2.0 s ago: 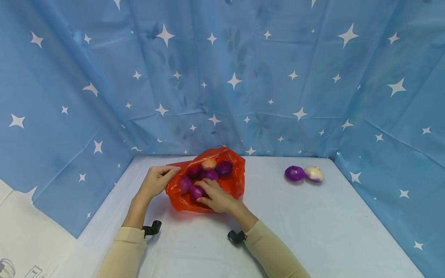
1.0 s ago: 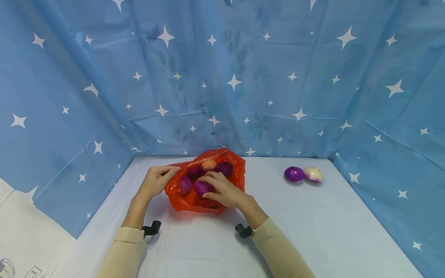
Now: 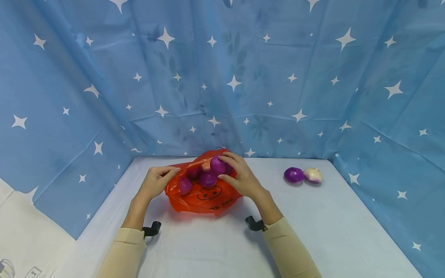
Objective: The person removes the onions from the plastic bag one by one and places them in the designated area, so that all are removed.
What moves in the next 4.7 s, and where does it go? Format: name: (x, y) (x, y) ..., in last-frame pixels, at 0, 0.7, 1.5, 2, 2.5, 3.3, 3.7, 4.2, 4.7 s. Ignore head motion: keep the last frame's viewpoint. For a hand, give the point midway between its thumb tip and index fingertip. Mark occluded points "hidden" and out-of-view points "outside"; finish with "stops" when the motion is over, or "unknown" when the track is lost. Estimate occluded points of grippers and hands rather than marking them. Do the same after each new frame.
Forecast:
dark purple onion: (219, 165) (237, 152) (249, 149) (256, 150) (263, 153) (267, 159) (269, 162) (272, 164) (273, 167)
right hand: (222, 168) (239, 154) (251, 150) (258, 150) (264, 152) (269, 158) (270, 160) (273, 162) (275, 165)

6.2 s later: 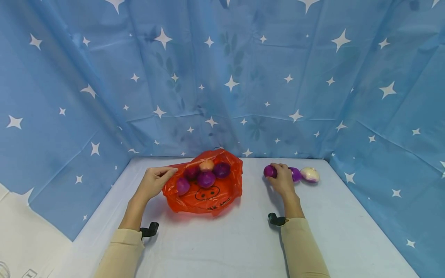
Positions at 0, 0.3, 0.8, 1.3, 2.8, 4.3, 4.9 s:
right hand: (273, 171) (274, 172) (274, 173) (275, 172) (277, 172) (256, 155) (235, 159)

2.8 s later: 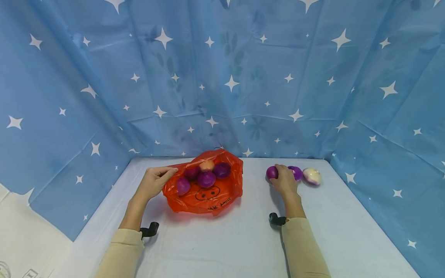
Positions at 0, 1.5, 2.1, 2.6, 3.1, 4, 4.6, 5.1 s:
right hand: (278, 172) (256, 155) (236, 160) (216, 173) (196, 187) (183, 189) (180, 188) (177, 189)

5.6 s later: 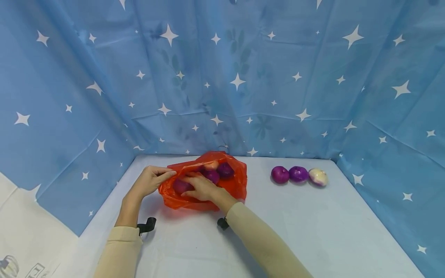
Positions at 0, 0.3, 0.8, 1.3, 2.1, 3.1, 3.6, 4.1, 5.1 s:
light purple onion: (183, 186) (183, 186) (183, 186) (183, 186) (191, 186) (200, 184) (205, 179) (212, 172) (231, 155)
right hand: (182, 187) (182, 187) (181, 186) (182, 187) (190, 189) (199, 189) (204, 183) (211, 175) (230, 158)

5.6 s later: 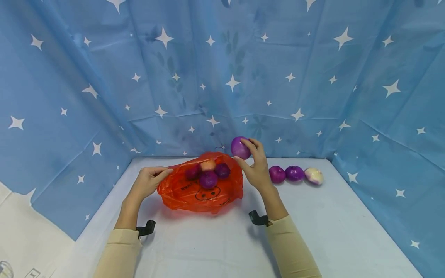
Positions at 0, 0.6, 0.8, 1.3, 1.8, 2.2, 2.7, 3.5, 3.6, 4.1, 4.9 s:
light purple onion: (241, 148) (251, 149) (252, 151) (253, 155) (254, 159) (255, 162) (256, 165) (255, 170) (255, 170) (254, 171) (254, 174)
right hand: (241, 150) (250, 149) (251, 151) (253, 153) (254, 158) (254, 161) (255, 165) (254, 170) (254, 171) (254, 173) (254, 175)

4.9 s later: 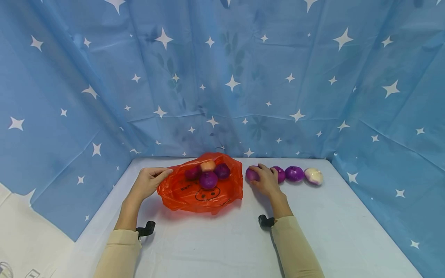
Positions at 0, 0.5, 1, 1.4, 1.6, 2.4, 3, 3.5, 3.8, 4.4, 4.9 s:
right hand: (254, 176) (254, 176) (255, 175) (254, 173) (254, 166) (241, 155) (227, 161) (216, 168) (210, 174) (207, 182) (206, 182)

